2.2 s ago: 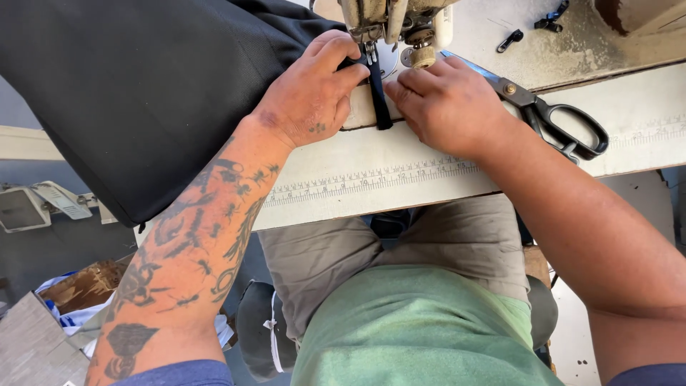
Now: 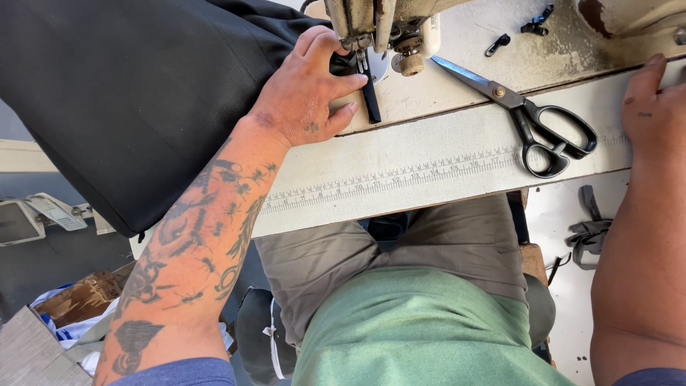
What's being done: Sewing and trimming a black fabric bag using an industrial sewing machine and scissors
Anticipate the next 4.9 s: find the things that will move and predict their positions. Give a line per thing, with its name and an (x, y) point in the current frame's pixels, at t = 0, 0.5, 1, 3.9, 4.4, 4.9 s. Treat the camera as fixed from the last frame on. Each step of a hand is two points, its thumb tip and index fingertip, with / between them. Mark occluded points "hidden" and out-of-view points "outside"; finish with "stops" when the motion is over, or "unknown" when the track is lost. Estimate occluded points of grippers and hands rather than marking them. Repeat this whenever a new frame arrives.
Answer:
black fabric bag: (145, 91) (146, 93) (146, 94) (124, 142) (158, 122) (84, 163)
left hand: (353, 107)/(364, 85) (353, 112)/(363, 90) (354, 111)/(364, 83) (280, 147)/(286, 110) (274, 152)/(265, 112) (278, 137)/(275, 105)
right hand: (659, 55)/(662, 102) (652, 67)/(666, 57) (666, 58)/outside unknown

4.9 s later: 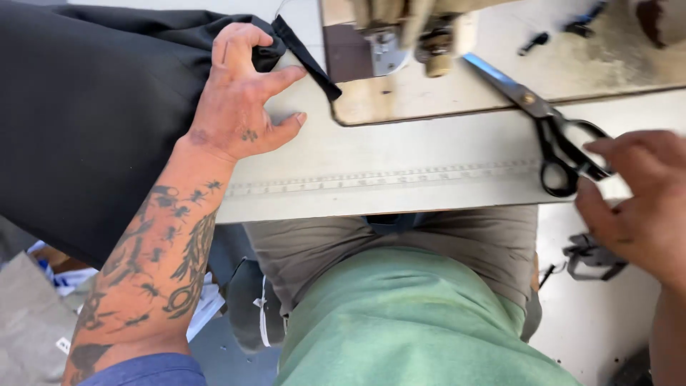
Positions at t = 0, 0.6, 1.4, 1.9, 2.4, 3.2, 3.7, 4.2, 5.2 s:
black fabric bag: (96, 118) (78, 191) (108, 167) (101, 210) (99, 210) (89, 210) (89, 207) (154, 186) (130, 203)
black-handled scissors: (541, 110) (470, 194) (423, 115) (385, 207) (360, 205) (373, 188) (379, 190) (457, 188) (545, 113)
left hand: (300, 110)/(301, 75) (261, 185)/(275, 173) (270, 174)/(285, 175) (249, 165)/(267, 159) (249, 165)/(267, 160) (241, 169)/(255, 165) (246, 170)/(260, 172) (298, 197)/(306, 202) (294, 180)/(300, 180)
right hand: (589, 175)/(588, 146) (511, 230)/(478, 180) (464, 129)/(418, 111) (436, 232)/(404, 204) (399, 229)/(377, 197) (420, 229)/(392, 180) (423, 208)/(386, 186) (510, 212)/(461, 184) (552, 157)/(558, 102)

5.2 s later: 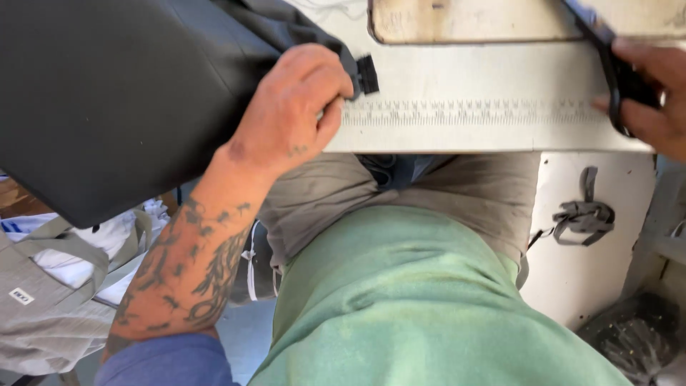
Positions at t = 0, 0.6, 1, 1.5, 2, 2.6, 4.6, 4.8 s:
black fabric bag: (129, 96) (104, 55) outside hidden hidden outside (152, 81) (157, 10)
left hand: (333, 94)/(343, 93) (234, 144)/(260, 93) outside unknown
right hand: (602, 102)/(623, 37) (519, 379)/outside outside unknown

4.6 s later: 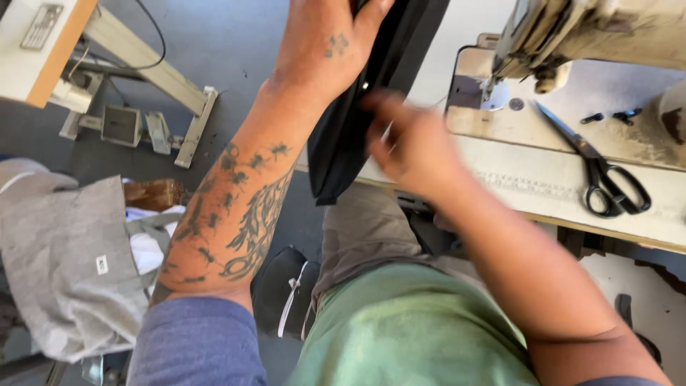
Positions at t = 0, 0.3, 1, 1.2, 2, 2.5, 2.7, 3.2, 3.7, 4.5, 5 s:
black fabric bag: (364, 91) (372, 72) (364, 62) (373, 65) (349, 80) (374, 69) (359, 61) (358, 132) (393, 147) (317, 88) (393, 247)
right hand: (376, 139)/(359, 104) (376, 159)/(368, 127) (429, 9)/outside (430, 18)/outside (350, 136)/(332, 122) (348, 147)/(330, 140) (406, 106)/(441, 85) (403, 97)/(405, 61) (407, 113)/(396, 53) (484, 116)/(483, 46) (396, 163)/(384, 154)

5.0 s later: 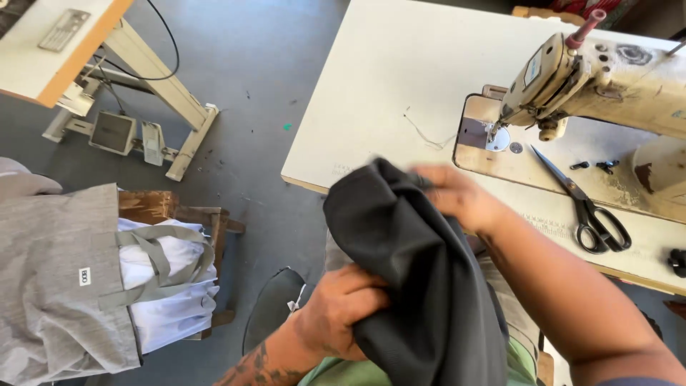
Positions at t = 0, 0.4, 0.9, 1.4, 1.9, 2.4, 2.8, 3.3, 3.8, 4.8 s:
black fabric bag: (418, 273) (387, 321) (460, 247) (465, 251) (457, 250) (490, 279) (483, 257) (464, 289) (481, 238) (429, 215)
left hand: (385, 334)/(379, 306) (367, 255)/(373, 256) (388, 250)/(408, 225) (436, 214)/(453, 193) (449, 215)/(440, 223) (484, 269)/(469, 240) (417, 219)/(436, 219) (473, 174)/(451, 197) (448, 199)/(453, 176) (412, 276)/(404, 233)
right hand: (419, 198)/(404, 189) (447, 362)/(413, 355) (519, 309)/(518, 225) (498, 275)/(496, 260) (504, 277)/(513, 196) (496, 262)/(487, 250) (512, 252)/(505, 250) (508, 278)/(516, 258) (508, 205)/(514, 168) (440, 255)/(421, 226)

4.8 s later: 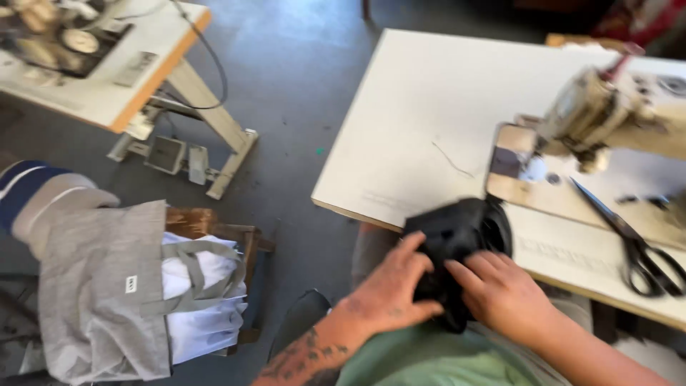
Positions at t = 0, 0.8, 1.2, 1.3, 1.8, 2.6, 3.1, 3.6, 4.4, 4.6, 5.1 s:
black fabric bag: (459, 247) (462, 236) (449, 228) (443, 223) (432, 222) (422, 216) (398, 172) (392, 182) (346, 179) (348, 173) (359, 161)
left hand: (439, 310)/(432, 264) (395, 217)/(402, 211) (435, 259)/(416, 224) (422, 247)/(407, 223) (422, 248)/(385, 239) (384, 204)/(388, 170) (356, 221)/(348, 212) (373, 140)/(355, 138) (287, 70)/(282, 120) (273, 61)/(269, 107) (196, 101)/(208, 112)
right hand: (470, 289)/(451, 258) (614, 265)/(590, 244) (458, 241)/(463, 228) (456, 235)/(464, 226) (447, 229)/(453, 221) (435, 228)/(456, 162) (480, 141)/(478, 148) (442, 152)/(449, 130) (380, 258)/(411, 244) (410, 207)/(426, 214) (538, 167)/(514, 182)

